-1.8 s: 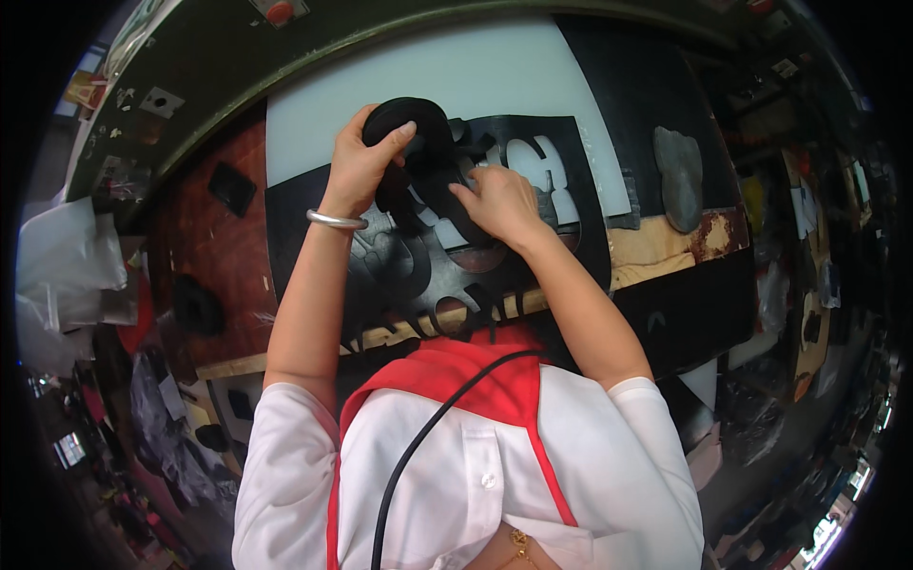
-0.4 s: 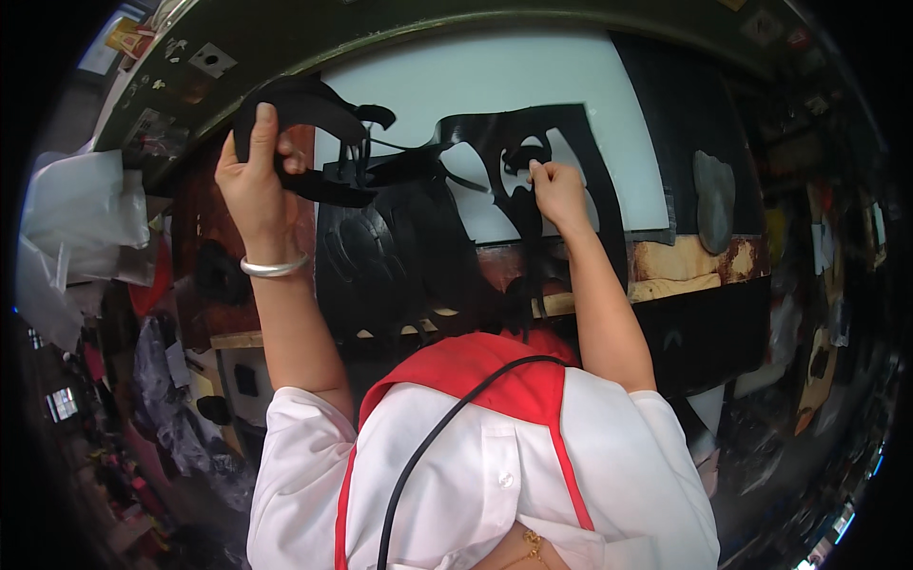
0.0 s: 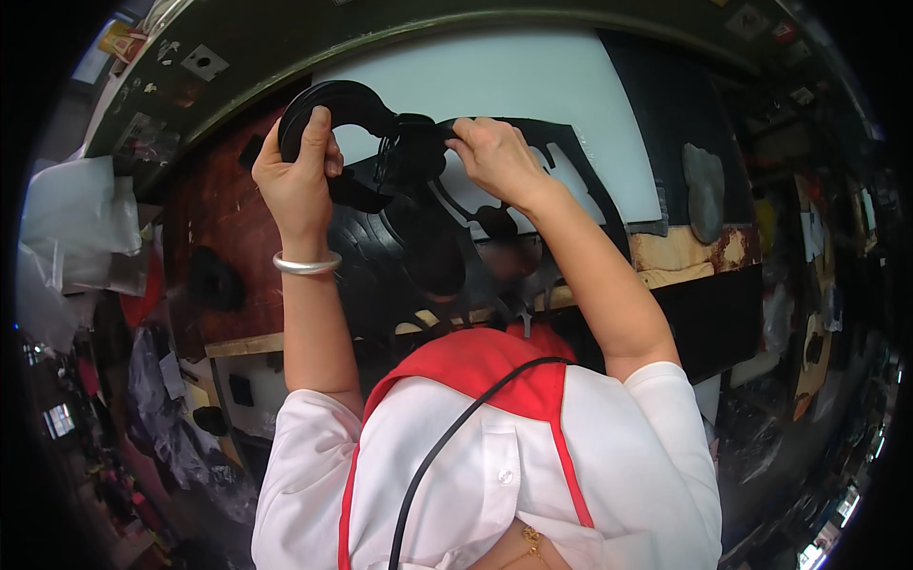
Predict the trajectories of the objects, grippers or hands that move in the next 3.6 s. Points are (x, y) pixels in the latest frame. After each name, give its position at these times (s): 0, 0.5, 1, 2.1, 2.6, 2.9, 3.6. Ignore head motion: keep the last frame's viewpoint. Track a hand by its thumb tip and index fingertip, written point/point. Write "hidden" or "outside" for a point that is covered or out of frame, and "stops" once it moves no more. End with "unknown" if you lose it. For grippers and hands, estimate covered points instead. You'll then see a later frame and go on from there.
stack of black U-shaped cut pieces: (347, 128) (354, 97) (414, 49) (447, 90) (396, 15) (370, 54) (444, 247)
black sheet with cut-out holes: (464, 235) (435, 237) (438, 234) (499, 218) (459, 216) (466, 226) (466, 226)
left hand: (319, 108)/(324, 116) (348, 96)/(320, 92) (430, 60)/(360, 23) (445, 83)/(420, 43) outside outside/(316, 1) (464, 287)/(471, 251)
right hand: (446, 147)/(459, 136) (469, 93)/(469, 111) (482, 45)/(465, 71) (489, 132)/(501, 131) (476, 15)/(491, 49) (483, 57)/(503, 41) (482, 262)/(472, 207)

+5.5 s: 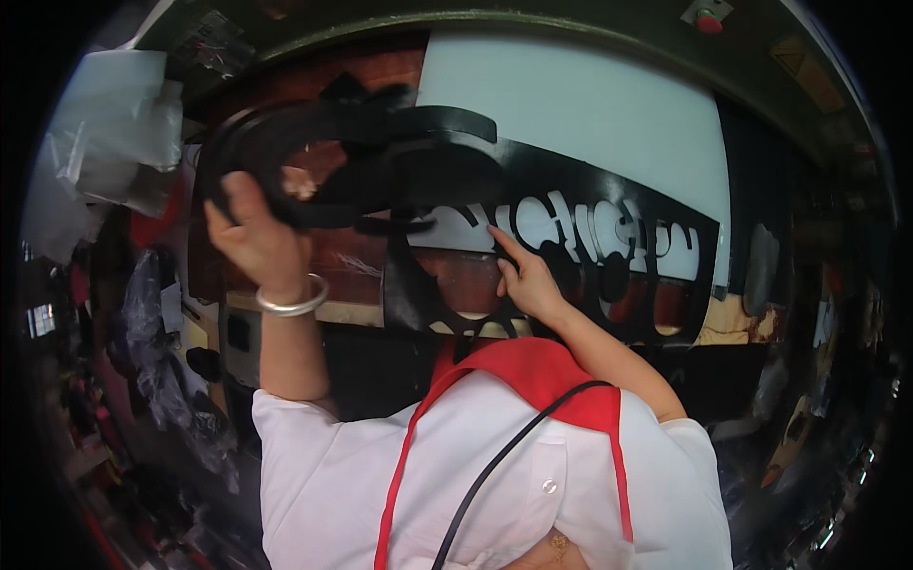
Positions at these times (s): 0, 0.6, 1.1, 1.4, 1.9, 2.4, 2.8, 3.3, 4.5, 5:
stack of black U-shaped cut pieces: (349, 160) (165, 210) (206, 213) (247, 218) (253, 227) stops
black sheet with cut-out holes: (549, 242) (522, 231) (522, 238) (522, 238) (553, 240) (499, 266) (333, 395) (406, 478) stops
left hand: (256, 195)/(275, 176) (79, 223)/(89, 208) (233, 205)/(207, 190) (298, 246)/(285, 219) (425, 266)/(403, 241) (375, 407)/(370, 400) outside (549, 511)/(548, 512) (340, 443)/(344, 441) (335, 408)/(339, 407)
right hand: (501, 263)/(491, 226) (537, 296)/(527, 258) (599, 270)/(590, 249) (618, 264)/(611, 244) (718, 298)/(726, 296) (673, 210)/(674, 214) (420, 433)/(412, 428) (493, 524)/(485, 517) (248, 381)/(231, 377) (254, 387)/(249, 380)

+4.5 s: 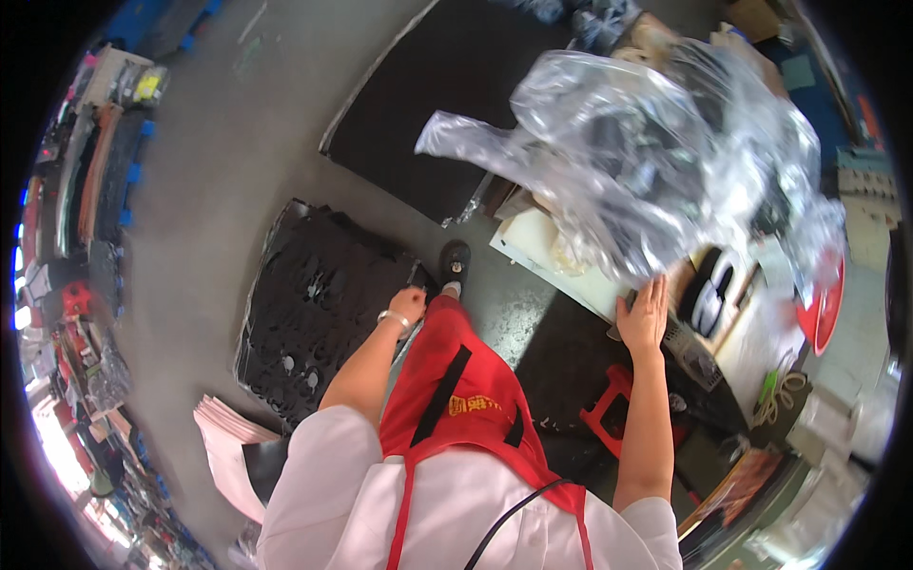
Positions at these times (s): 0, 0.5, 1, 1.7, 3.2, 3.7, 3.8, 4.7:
glossy black rectangular sheet: (435, 107) (435, 107) (436, 129) (466, 50) (456, 543) (459, 565) outside outside
left hand: (422, 294)/(424, 297) (452, 234)/(449, 234) (440, 217)/(443, 226) (435, 111)/(434, 126) outside outside outside (601, 568)/(609, 559)
right hand: (625, 296)/(650, 273) (620, 331)/(629, 315) (618, 334)/(630, 320) (595, 305)/(612, 297) (553, 459)/(569, 448) (479, 507)/(486, 504) (488, 542)/(493, 540) outside

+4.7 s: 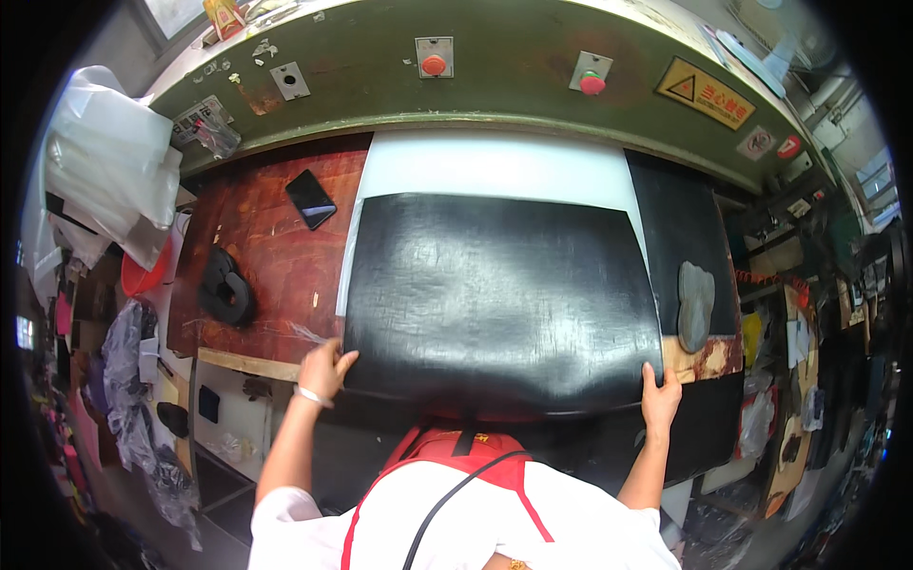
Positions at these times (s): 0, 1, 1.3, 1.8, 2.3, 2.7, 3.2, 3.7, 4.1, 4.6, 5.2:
stack of black U-shaped cut pieces: (227, 289) (227, 289) (227, 289) (227, 289) (227, 289) (243, 294) (233, 284) (177, 248) (215, 265) (223, 237) (170, 356)
glossy black rectangular sheet: (499, 299) (484, 258) (496, 230) (485, 215) stops
white cutting board: (499, 192) (499, 192) (496, 240) (484, 228) stops
left hand: (355, 353)/(339, 352) (362, 298)/(358, 278) (398, 235)/(394, 208) (541, 346)/(556, 330) (235, 259)/(238, 252) (245, 294)/(259, 282) (216, 297)/(232, 276) (164, 274)/(173, 233) (235, 296)/(204, 259) (230, 253)/(213, 231) (162, 354)/(169, 357)
right hand: (647, 363)/(655, 374) (557, 300)/(585, 273) (558, 239)/(587, 217) (553, 229)/(571, 205) (270, 312)/(279, 314) (243, 311)/(250, 316) (234, 292)/(247, 298) (186, 274)/(194, 226) (222, 288)/(243, 245) (236, 262)/(249, 241) (173, 334)/(190, 341)

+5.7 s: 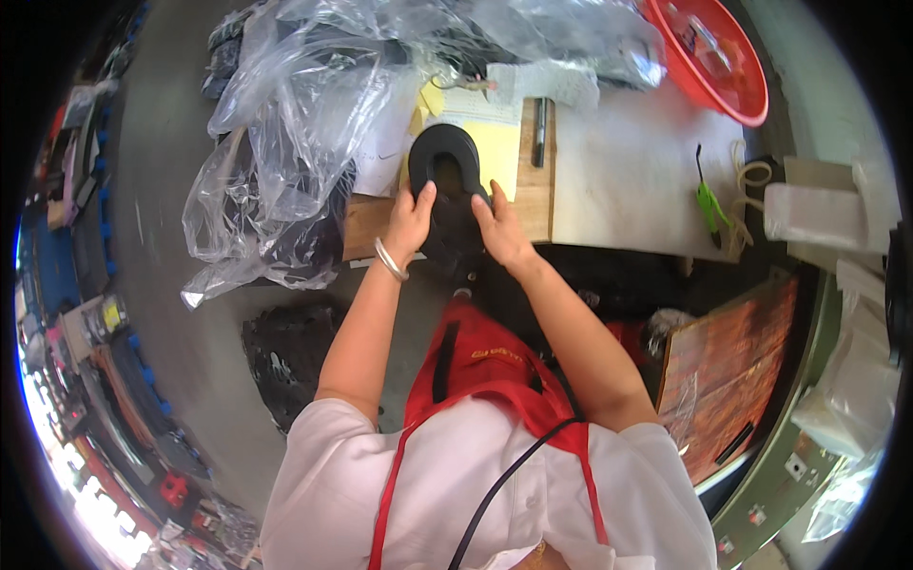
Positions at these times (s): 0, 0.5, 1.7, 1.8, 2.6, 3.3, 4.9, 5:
stack of black U-shaped cut pieces: (447, 185) (469, 254) stops
grey metal cutting die: outside outside outside outside (684, 541) (707, 484) (694, 497) (680, 518)
left hand: (429, 183)/(426, 167) (598, 338)/(604, 336) (701, 461)/(715, 458) (702, 453)/(719, 444) (692, 477)/(709, 468) (695, 480)/(710, 476) (676, 492)/(688, 488) (656, 504)/(672, 503)
right hand: (472, 195)/(490, 182) (565, 409)/(565, 397) (642, 539)/(643, 539) (635, 544)/(636, 551) (662, 541)/(669, 543) (689, 505)/(698, 505) (673, 502)/(697, 504) (660, 528)/(679, 523)

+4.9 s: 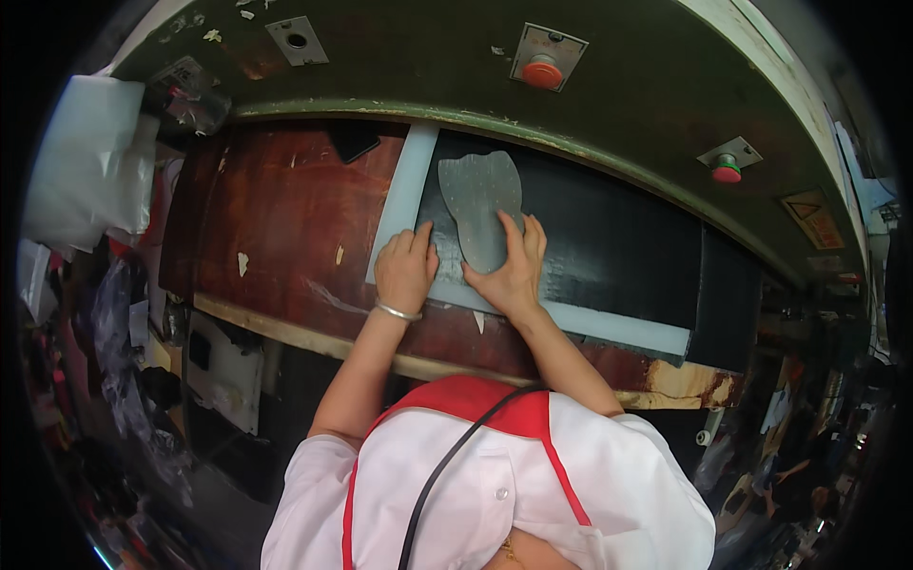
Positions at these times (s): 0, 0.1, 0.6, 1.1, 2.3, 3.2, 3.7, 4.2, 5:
grey metal cutting die: (481, 207) (493, 252) (551, 224) (579, 163) (550, 246) (616, 260) (609, 279) (602, 296) (634, 392)
black smartphone: (352, 140) (352, 140) (352, 140) hidden (356, 140) (298, 228) stops
white cutting board: (549, 238) (549, 238) (549, 238) (549, 238) (549, 238) (549, 238) (549, 238) (548, 297) (518, 355)
red-brown wooden sliding tabletop: (449, 256) (449, 256) (449, 256) (507, 224) (460, 276) (460, 276) (493, 307) (506, 324) (482, 392)
left hand: (429, 249)/(429, 224) (416, 297)/(421, 268) (408, 259)/(414, 229) (444, 215)/(445, 208) (365, 161)/(357, 136) (410, 331)/(412, 316) (412, 310)/(412, 302) (404, 314)/(395, 322) (390, 430)/(385, 430)
right hand: (466, 257)/(502, 201) (492, 306)/(539, 252) (541, 273)/(587, 231) (685, 170)/(703, 185) (527, 297)/(577, 256) (594, 291)/(648, 274) (656, 341)/(673, 360) (569, 386)/(573, 386) (598, 430)/(647, 414)

